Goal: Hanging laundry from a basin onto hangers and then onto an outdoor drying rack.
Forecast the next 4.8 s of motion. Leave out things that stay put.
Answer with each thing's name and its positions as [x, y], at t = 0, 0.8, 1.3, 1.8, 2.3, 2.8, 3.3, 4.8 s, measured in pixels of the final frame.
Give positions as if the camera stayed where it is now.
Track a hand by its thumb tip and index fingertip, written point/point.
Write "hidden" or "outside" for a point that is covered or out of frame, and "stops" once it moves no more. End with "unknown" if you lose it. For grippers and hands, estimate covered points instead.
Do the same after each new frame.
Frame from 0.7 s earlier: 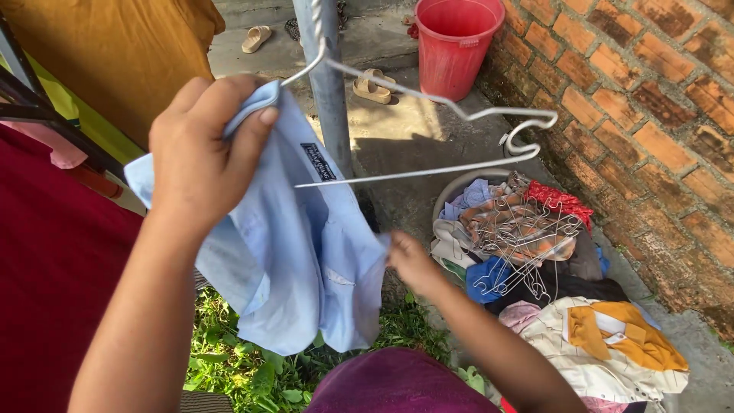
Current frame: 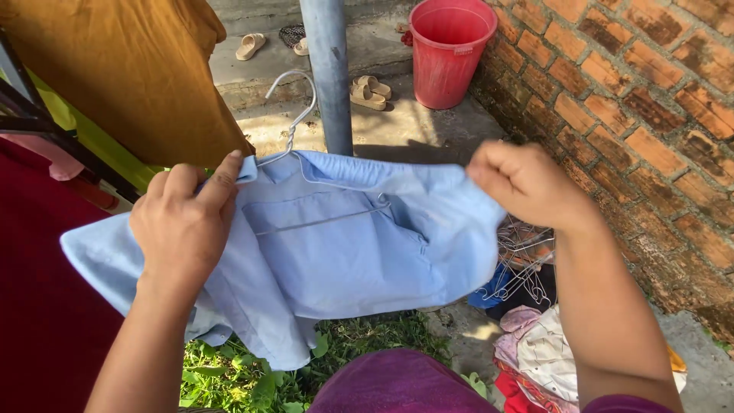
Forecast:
light blue collared shirt: [327, 241] [353, 237] [367, 227] [343, 260] [302, 301] [251, 405] outside outside
white wire hanger: [292, 178] [349, 167] [366, 155] [343, 208] [292, 228] [185, 403] outside hidden
left hand: [231, 184]/[238, 155] [270, 163]/[263, 149] [282, 205]/[270, 204] [298, 223]/[286, 216] [237, 264]/[223, 249] outside outside unknown
right hand: [482, 147]/[491, 161] [375, 142]/[375, 162] [361, 101]/[364, 120] [351, 200]/[333, 163] [371, 240]/[334, 226] [270, 367]/[252, 374] outside outside

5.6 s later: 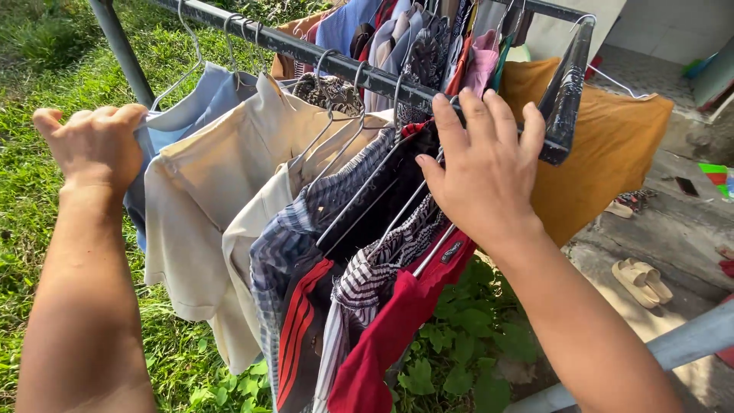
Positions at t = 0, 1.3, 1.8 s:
light blue collared shirt: [183, 126] [168, 142] [194, 153]
white wire hanger: [189, 71] [217, 64] [217, 64]
left hand: [118, 130]/[137, 129] [207, 183]/[206, 179] [211, 123]/[223, 98]
right hand: [421, 158]/[439, 100] [428, 155]/[452, 95] [352, 138]/[347, 81]

